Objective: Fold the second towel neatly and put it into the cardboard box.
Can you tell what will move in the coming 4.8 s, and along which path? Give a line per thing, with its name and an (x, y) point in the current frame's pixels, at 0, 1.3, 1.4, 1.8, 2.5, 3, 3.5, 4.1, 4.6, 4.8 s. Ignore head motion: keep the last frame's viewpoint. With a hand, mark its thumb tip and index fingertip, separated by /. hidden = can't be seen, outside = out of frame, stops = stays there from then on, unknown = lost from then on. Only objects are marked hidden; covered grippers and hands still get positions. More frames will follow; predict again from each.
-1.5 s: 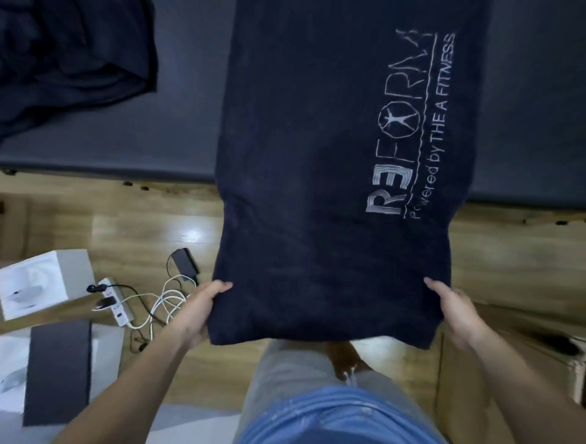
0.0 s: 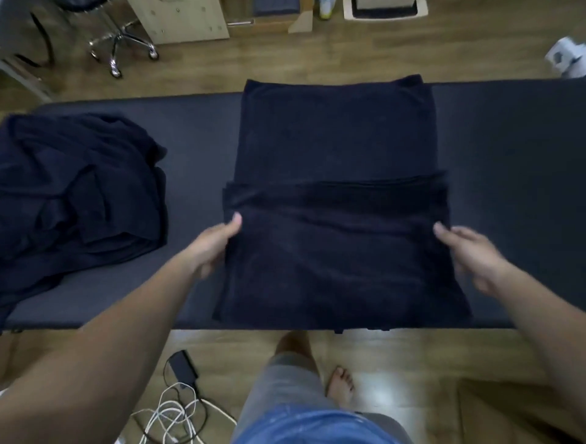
dark navy towel with logo: (339, 206) (357, 263) (359, 271) (359, 286) (358, 287) (368, 304) (367, 281) (348, 204) (351, 201) (352, 214)
left hand: (244, 214)/(248, 224) (256, 343)/(262, 338) (249, 336)/(259, 330) (243, 380)/(253, 376) (242, 402)/(242, 390) (229, 402)/(229, 344) (245, 395)/(232, 361) (268, 232)/(263, 229) (260, 244)/(259, 238) (256, 286)/(259, 272)
right hand: (433, 226)/(440, 228) (461, 347)/(464, 347) (472, 326)/(468, 327) (485, 392)/(483, 382) (489, 405)/(483, 404) (522, 420)/(497, 377) (532, 394)/(509, 357) (435, 240)/(435, 239) (454, 246)/(454, 243) (451, 260)/(444, 266)

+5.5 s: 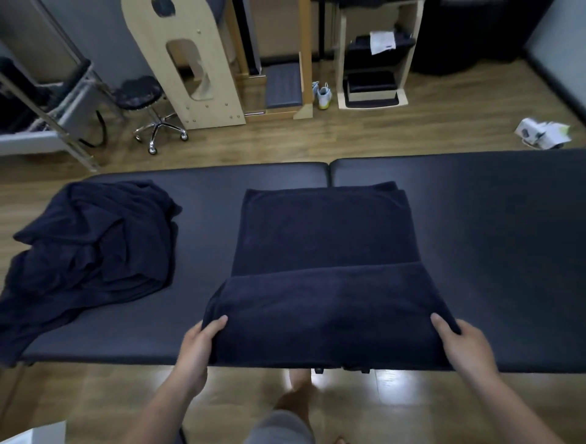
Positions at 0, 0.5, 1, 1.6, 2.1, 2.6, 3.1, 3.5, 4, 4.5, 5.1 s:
dark navy towel with logo: (331, 279) (330, 295) (328, 297) (328, 292) (328, 289) (325, 289) (324, 293) (330, 293) (341, 349) (335, 290) (330, 273)
left hand: (228, 321)/(231, 317) (231, 340)/(228, 343) (241, 322)/(240, 312) (241, 281)/(239, 296) (267, 293)/(266, 277) (277, 315)/(280, 286) (248, 364)/(289, 335) (227, 380)/(247, 350) (227, 401)/(241, 380) (238, 252)/(241, 255) (241, 252)/(247, 257)
right hand: (436, 314)/(434, 329) (428, 340)/(433, 356) (417, 342)/(425, 341) (424, 324)/(421, 324) (443, 293)/(440, 315) (423, 320)/(430, 342) (376, 347)/(386, 336) (421, 397)/(404, 350) (485, 411)/(475, 381) (419, 243)/(434, 235) (407, 242)/(413, 253)

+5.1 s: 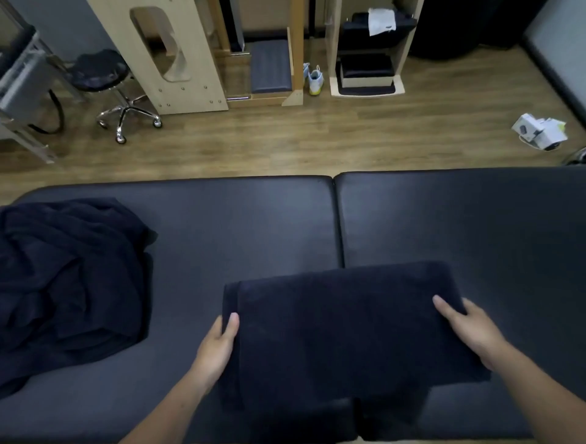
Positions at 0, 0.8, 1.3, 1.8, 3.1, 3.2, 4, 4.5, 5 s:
dark navy towel with logo: (346, 334) (349, 337) (356, 337) (391, 333) (379, 324) (379, 324) (372, 315) (347, 333) (348, 320)
left hand: (235, 307)/(241, 307) (235, 308)/(231, 323) (311, 303)/(307, 278) (425, 277)/(411, 283) (416, 329)/(387, 292) (392, 326)/(358, 294) (282, 311)/(236, 305) (259, 363)/(237, 351) (278, 309)/(264, 319)
right hand: (436, 293)/(440, 301) (450, 314)/(449, 324) (469, 327)/(464, 320) (456, 334)/(453, 341) (416, 320)/(400, 290) (413, 312)/(400, 282) (309, 307)/(306, 270) (268, 306)/(263, 293) (273, 256)/(277, 257)

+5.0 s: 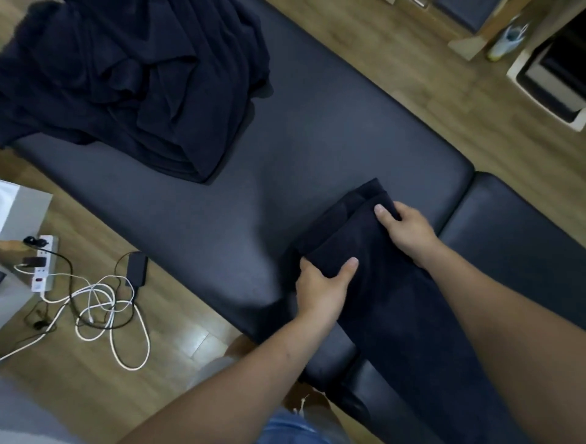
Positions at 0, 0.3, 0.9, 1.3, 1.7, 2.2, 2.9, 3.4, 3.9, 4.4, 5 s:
dark navy towel with logo: (412, 320) (402, 308) (396, 317) (397, 319) (422, 366) (474, 387) (481, 354) (484, 353) (456, 381) outside outside
left hand: (353, 259)/(324, 253) (335, 228)/(327, 222) (350, 219)/(303, 216) (375, 288)/(333, 272) (401, 342)/(367, 327) (466, 366)/(444, 317) (428, 299)/(411, 268) (401, 368)/(375, 341) (386, 330)/(367, 313) (430, 397)/(416, 379) outside
right hand: (376, 205)/(373, 207) (392, 200)/(392, 200) (403, 240)/(413, 224) (418, 270)/(423, 254) (452, 325)/(452, 314) (523, 390)/(502, 395) (517, 371)/(507, 378) (570, 320)/(577, 310) (544, 426)/(530, 422) outside outside

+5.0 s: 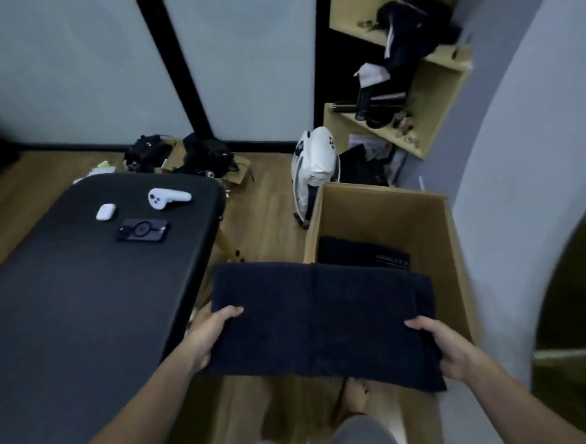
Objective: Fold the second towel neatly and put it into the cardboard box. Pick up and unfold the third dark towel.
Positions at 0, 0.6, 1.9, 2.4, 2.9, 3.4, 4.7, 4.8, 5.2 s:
dark navy towel with logo: (322, 322) (409, 237) hidden hidden hidden hidden hidden hidden hidden
left hand: (243, 307)/(241, 299) (362, 224)/(353, 216) (228, 232)/(202, 228) outside unknown
right hand: (399, 327)/(397, 321) (453, 240)/(468, 237) (286, 210)/(285, 194) (55, 400)/(42, 369) outside unknown

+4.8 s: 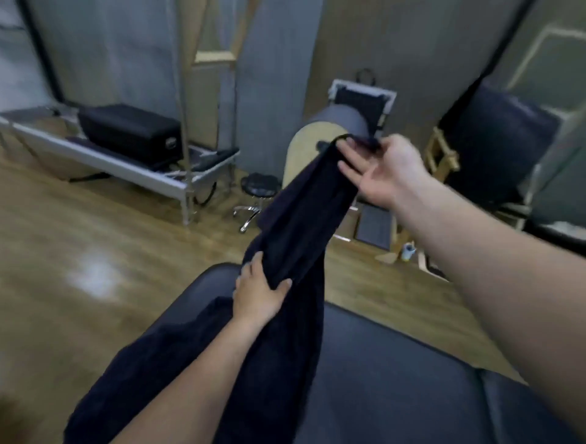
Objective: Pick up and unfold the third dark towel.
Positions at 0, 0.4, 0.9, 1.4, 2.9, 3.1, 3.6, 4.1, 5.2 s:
large dark navy towel: (261, 325) (575, 194) outside outside outside outside outside outside outside
left hand: (290, 278)/(259, 251) (515, 187)/(520, 190) unknown

